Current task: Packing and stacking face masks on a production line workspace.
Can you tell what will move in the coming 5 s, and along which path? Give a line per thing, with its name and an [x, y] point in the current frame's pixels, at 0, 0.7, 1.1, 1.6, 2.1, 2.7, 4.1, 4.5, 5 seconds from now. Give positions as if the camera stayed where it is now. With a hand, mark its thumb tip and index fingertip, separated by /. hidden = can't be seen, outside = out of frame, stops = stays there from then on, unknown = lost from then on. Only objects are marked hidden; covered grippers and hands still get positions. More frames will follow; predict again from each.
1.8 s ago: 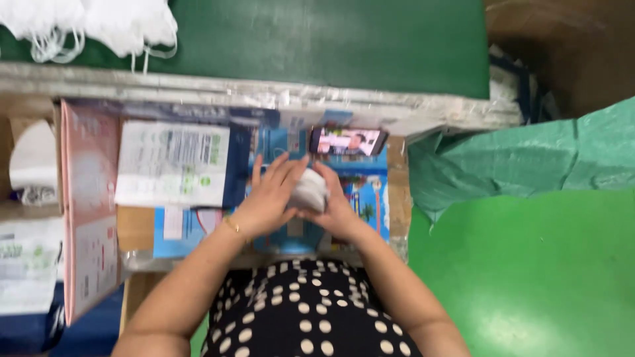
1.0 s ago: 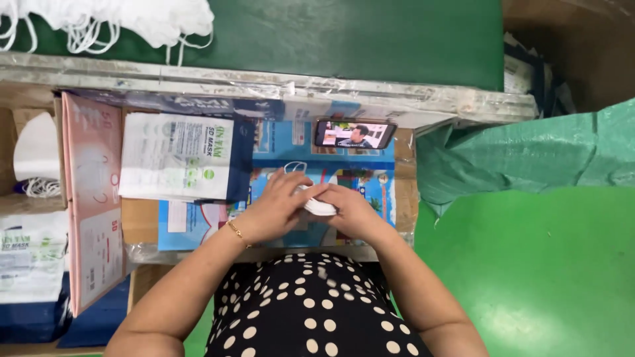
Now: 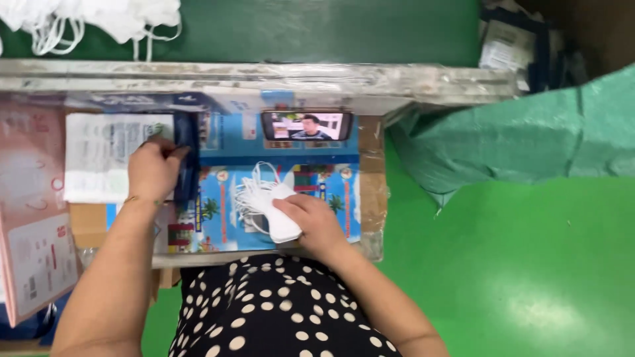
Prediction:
stack of white face masks: [272, 208] [238, 222] [249, 194] [264, 226] hidden hidden hidden hidden hidden
stack of white face masks: [137, 15] [137, 15] [137, 15] [137, 15] [137, 15] [137, 15] [269, 170] [260, 182] [263, 188]
white and navy mask pouch: [137, 159] [192, 202] [102, 192] [151, 235] [68, 223] [101, 226] hidden hidden hidden
left hand: [185, 150]/[173, 151] [238, 217]/[229, 208] [237, 205]/[228, 208] [240, 220]/[238, 208] [221, 200]/[219, 197] [228, 207]/[229, 195] [214, 183]/[181, 134] [246, 184]/[252, 144] [257, 206]/[263, 155]
right hand: [296, 221]/[277, 202] [247, 222]/[258, 202] [245, 215]/[244, 189] [274, 242]/[265, 231] [254, 217]/[239, 195] [270, 208]/[266, 203] [289, 181]/[292, 163] [268, 206]/[262, 180] [254, 210]/[257, 168]

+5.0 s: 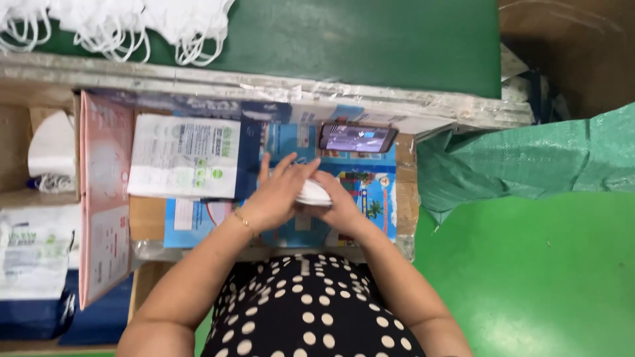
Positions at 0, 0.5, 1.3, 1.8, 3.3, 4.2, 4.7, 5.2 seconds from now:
stack of white face masks: [313, 192] [386, 250] [288, 236] [306, 187] hidden hidden hidden hidden
stack of white face masks: [190, 18] [190, 18] [190, 18] [190, 18] [190, 18] outside [328, 175] [317, 203]
white and navy mask pouch: [198, 158] [198, 158] [204, 161] [250, 184] [295, 225] [525, 68] hidden hidden
left hand: [303, 210]/[314, 162] [243, 174]/[235, 155] [251, 169]/[240, 174] [290, 205]/[283, 203] [294, 207]/[291, 200] [238, 25]/outside [298, 201]/[301, 170] [285, 207]/[304, 175]
right hand: [303, 214]/[309, 173] [348, 208]/[338, 196] [302, 238]/[297, 219] [298, 199]/[301, 185] [308, 210]/[308, 207] [382, 176]/[374, 167] [322, 198]/[322, 178] [307, 221]/[303, 190]

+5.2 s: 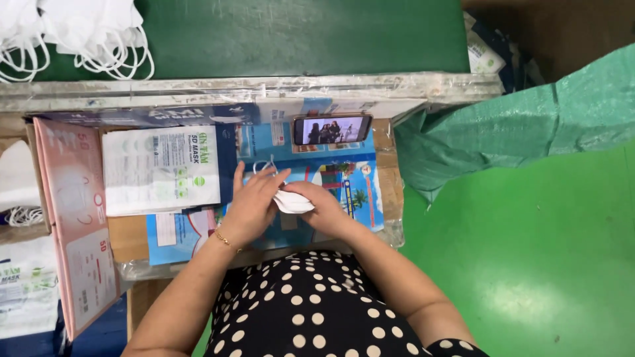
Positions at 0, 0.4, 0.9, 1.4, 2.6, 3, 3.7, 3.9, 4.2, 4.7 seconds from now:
stack of white face masks: [293, 201] [291, 206] [425, 261] [324, 193] [295, 198] hidden hidden hidden hidden hidden
white and navy mask pouch: [171, 169] [171, 169] [171, 169] [175, 170] [259, 197] [278, 220] [286, 224] [287, 225] [290, 225] [444, 61]
left hand: [272, 206]/[286, 173] [278, 209]/[286, 172] [235, 175]/[223, 154] [228, 170]/[221, 158] [270, 191]/[264, 174] [280, 194]/[275, 193] [283, 207]/[281, 201] [284, 208]/[283, 200] [281, 208]/[282, 203] [230, 70]/[187, 12]
right hand: [295, 218]/[288, 188] [287, 232]/[288, 179] [423, 212]/[384, 249] [336, 187]/[333, 186] [290, 215]/[284, 203] [299, 221]/[291, 210] [297, 206]/[293, 201] [301, 206]/[294, 200] [306, 208]/[303, 205] [408, 146]/[394, 136]

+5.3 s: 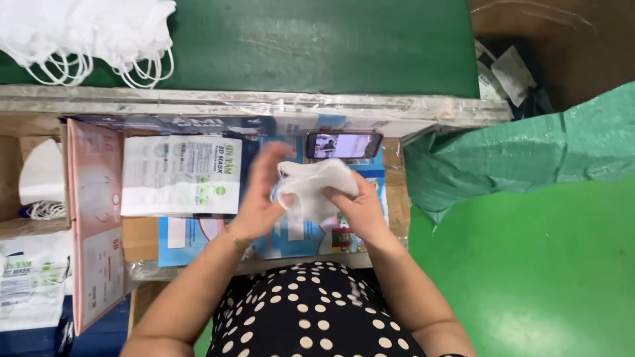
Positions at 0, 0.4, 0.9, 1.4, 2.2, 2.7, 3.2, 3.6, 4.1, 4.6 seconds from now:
stack of white face masks: [316, 186] [309, 199] [325, 215] [437, 261] [299, 204] [305, 194] hidden hidden hidden hidden
stack of white face masks: [131, 30] [131, 30] [131, 30] [131, 30] [131, 30] [131, 30] [131, 30] [131, 30] [131, 30] [262, 27]
white and navy mask pouch: [193, 176] [193, 176] [193, 176] [195, 175] [254, 174] [281, 196] [291, 220] [300, 236] [339, 159] [494, 72]
left hand: [297, 198]/[287, 153] [296, 214]/[302, 162] [264, 194]/[261, 167] [244, 177]/[237, 173] [280, 205]/[273, 196] [291, 194]/[281, 178] [288, 193]/[285, 192] [301, 215]/[300, 209] [275, 138]/[269, 122] [241, 52]/[243, 33]
right hand: [329, 196]/[329, 175] [307, 206]/[310, 187] [340, 227]/[327, 207] [418, 241]/[387, 234] [310, 197]/[311, 184] [300, 214]/[302, 201] [301, 225]/[303, 222] [307, 214]/[304, 209] [378, 177]/[370, 175] [374, 187]/[368, 176]

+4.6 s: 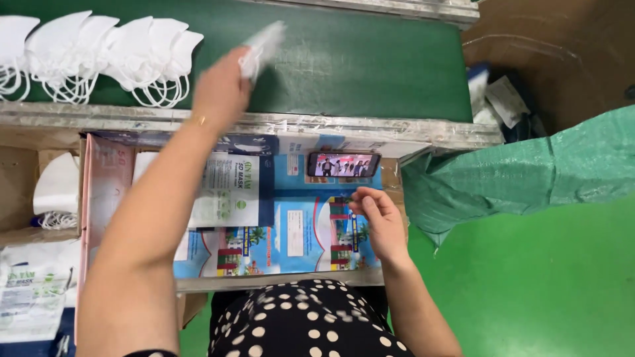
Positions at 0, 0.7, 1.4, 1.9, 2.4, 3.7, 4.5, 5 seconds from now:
stack of white face masks: [260, 52] [312, 207] [311, 230] [348, 226] [295, 261] hidden hidden hidden
stack of white face masks: [151, 55] [151, 55] [151, 55] [151, 55] [151, 55] [151, 55] [151, 55] [249, 40]
white and navy mask pouch: [218, 190] [218, 190] [218, 190] [220, 187] [244, 189] [304, 227] [309, 195] hidden
left hand: [241, 73]/[243, 57] [295, 229]/[304, 185] [292, 235]/[306, 203] [261, 198]/[259, 178] [280, 199]/[270, 203] [290, 206]/[288, 201] [266, 162]/[269, 163] [240, 69]/[240, 36]
right hand: [368, 198]/[362, 188] [313, 220]/[318, 193] [314, 237]/[308, 224] [350, 220]/[354, 217] [312, 245]/[307, 233] [306, 239]/[308, 220] [352, 208]/[349, 207] [364, 207]/[355, 198]

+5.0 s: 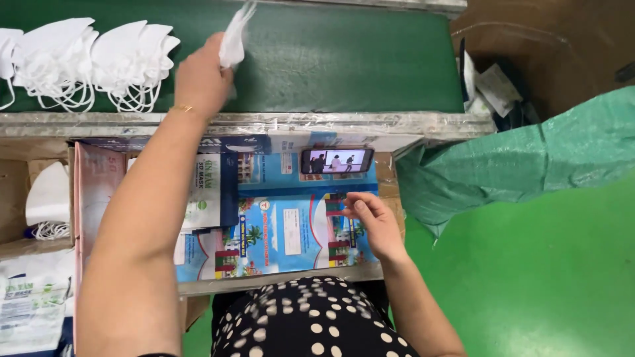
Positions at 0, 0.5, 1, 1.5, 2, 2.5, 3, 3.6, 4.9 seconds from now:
stack of white face masks: [234, 40] [305, 201] [306, 212] [295, 218] [357, 266] [373, 225] [272, 232] [297, 210] hidden
white and navy mask pouch: [198, 193] [198, 193] [198, 193] [198, 193] [198, 193] [164, 193] [227, 198] [259, 211] [390, 115]
left hand: [228, 69]/[226, 36] [275, 209]/[251, 159] [288, 216]/[298, 190] [279, 227]/[296, 187] [227, 197]/[222, 177] [228, 199]/[220, 184] [268, 217]/[259, 215] [271, 211]/[262, 191] [233, 136]/[212, 104]
right hand: [359, 203]/[349, 195] [320, 209]/[325, 188] [301, 219]/[304, 194] [294, 242]/[297, 204] [361, 235]/[347, 222] [371, 207]/[367, 206] [282, 234]/[283, 221] [293, 231]/[288, 221] [398, 171]/[385, 164]

